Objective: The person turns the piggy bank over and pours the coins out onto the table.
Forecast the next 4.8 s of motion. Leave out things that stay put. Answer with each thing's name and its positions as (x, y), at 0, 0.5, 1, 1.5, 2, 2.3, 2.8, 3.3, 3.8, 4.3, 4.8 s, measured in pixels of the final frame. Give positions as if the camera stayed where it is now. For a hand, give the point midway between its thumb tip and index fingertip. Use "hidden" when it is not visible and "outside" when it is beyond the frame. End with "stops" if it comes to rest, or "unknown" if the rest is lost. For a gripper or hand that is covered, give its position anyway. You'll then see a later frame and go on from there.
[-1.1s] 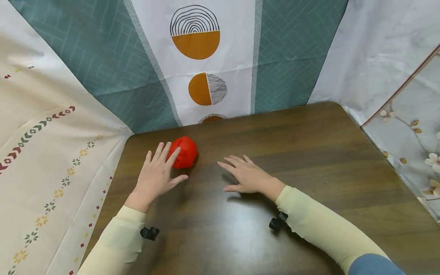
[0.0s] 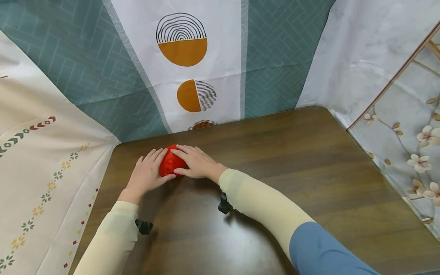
red piggy bank: (173, 160) (174, 164) (175, 165) (180, 166) (191, 167) (199, 168) (214, 168) (228, 167) (227, 167) (222, 166) (221, 165)
left hand: (168, 163) (172, 165) (173, 166) (178, 167) (188, 168) (196, 169) (213, 169) (227, 167) (228, 168) (222, 171) (219, 171)
right hand: (171, 162) (170, 161) (171, 161) (175, 162) (185, 163) (193, 164) (211, 164) (225, 163) (227, 163) (227, 162) (223, 165)

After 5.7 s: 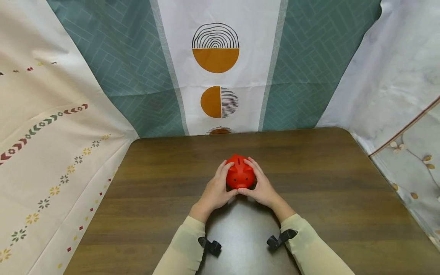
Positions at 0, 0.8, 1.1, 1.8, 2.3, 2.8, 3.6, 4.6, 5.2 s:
left hand: (235, 177) (233, 172) (231, 168) (235, 169) (237, 176) (236, 175) (233, 170) (237, 170) (241, 176)
right hand: (239, 175) (243, 169) (244, 169) (240, 173) (242, 172) (243, 171) (240, 173) (248, 167) (250, 163)

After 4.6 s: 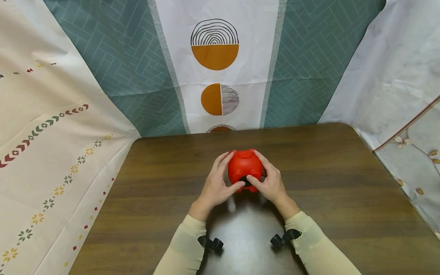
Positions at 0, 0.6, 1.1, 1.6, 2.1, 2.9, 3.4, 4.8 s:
round black plug: (245, 181) (247, 178) (244, 175) (240, 169) (241, 171) (242, 170) stops
right hand: (249, 165) (251, 161) (250, 161) (245, 167) (245, 167) (242, 172) stops

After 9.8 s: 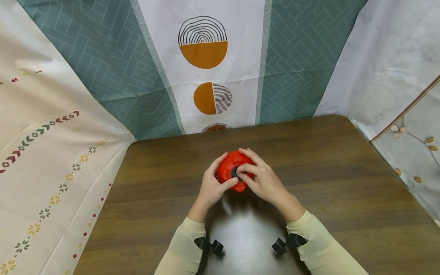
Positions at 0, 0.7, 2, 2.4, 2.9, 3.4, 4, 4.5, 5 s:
round black plug: (238, 173) (238, 170) (238, 169) (247, 165) (250, 170) (280, 167) (308, 162) (305, 162) (303, 162)
right hand: (237, 175) (237, 173) (238, 171) (244, 166) (250, 170) (281, 168) (307, 163) (305, 161) (303, 161)

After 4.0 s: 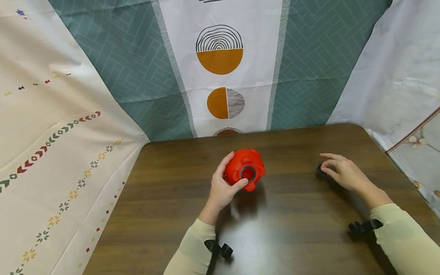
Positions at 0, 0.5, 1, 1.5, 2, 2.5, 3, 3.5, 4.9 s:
red piggy bank: (245, 169) (244, 168) (245, 169) (246, 169) (246, 169) (248, 169) (248, 169) (250, 170) (254, 166)
right hand: (320, 170) (318, 168) (315, 168) (314, 168) (314, 168) (311, 159) (262, 163) (256, 165) (257, 167)

